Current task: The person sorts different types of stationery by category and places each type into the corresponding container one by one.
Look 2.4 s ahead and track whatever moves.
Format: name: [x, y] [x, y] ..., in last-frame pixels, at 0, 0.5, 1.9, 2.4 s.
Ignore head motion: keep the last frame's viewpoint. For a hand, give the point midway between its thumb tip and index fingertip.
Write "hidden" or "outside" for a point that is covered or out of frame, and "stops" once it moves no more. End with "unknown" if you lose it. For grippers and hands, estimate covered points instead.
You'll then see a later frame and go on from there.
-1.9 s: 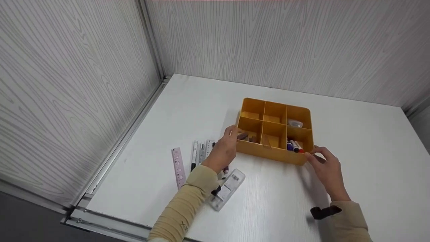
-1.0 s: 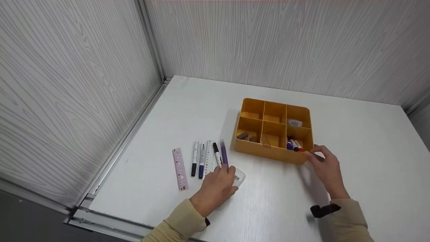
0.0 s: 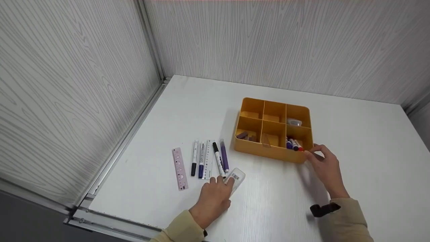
clear plastic case with barcode: [231, 185] [237, 186] [257, 142] [272, 127]
left hand: [226, 188] [229, 186] [249, 143] [262, 130]

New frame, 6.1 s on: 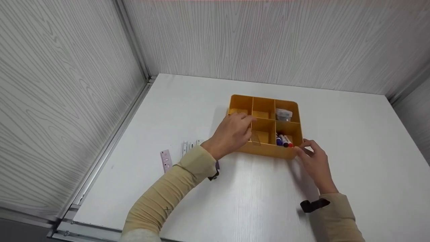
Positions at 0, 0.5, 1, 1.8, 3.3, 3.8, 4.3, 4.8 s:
purple pen: hidden hidden [213, 145] [214, 150] [210, 140] [218, 133] [245, 128] [272, 129]

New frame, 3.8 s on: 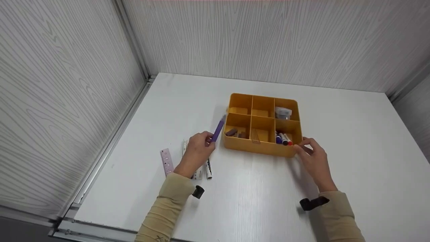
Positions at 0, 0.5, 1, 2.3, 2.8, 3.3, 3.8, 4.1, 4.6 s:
purple pen: [218, 131] [244, 126] [272, 128] hidden hidden hidden [294, 142] stops
left hand: [212, 137] [235, 133] [259, 129] [291, 141] [291, 142] [290, 142] [290, 139] [280, 135] [253, 128]

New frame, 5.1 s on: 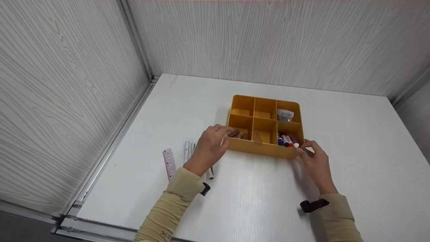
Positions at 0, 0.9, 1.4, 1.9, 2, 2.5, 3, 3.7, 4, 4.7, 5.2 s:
white marker with black cap: [210, 169] [209, 156] [210, 154] [211, 151] [211, 149] [211, 138] [224, 131] [253, 131] [266, 132] [282, 137] hidden

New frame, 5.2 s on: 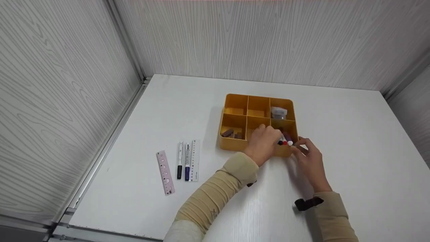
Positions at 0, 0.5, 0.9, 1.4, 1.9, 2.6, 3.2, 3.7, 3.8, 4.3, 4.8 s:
left hand: [275, 139] [278, 140] [279, 141] [281, 140] [279, 141] [274, 136] [255, 132] [225, 130] [219, 131] [197, 142] [198, 163]

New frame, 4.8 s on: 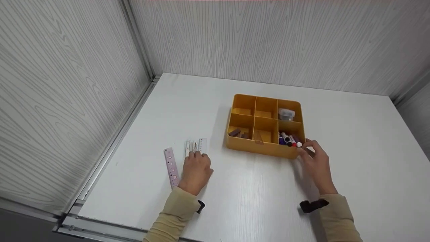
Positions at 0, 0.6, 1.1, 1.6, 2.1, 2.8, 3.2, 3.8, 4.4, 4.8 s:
clear ruler: [202, 153] [209, 153] [211, 151] [211, 151] [213, 149] [210, 133] [227, 118] [266, 123] [266, 132] [264, 133]
left hand: [205, 161] [205, 158] [205, 156] [204, 156] [205, 156] [205, 142] [220, 127] [250, 132] [250, 139] [255, 144]

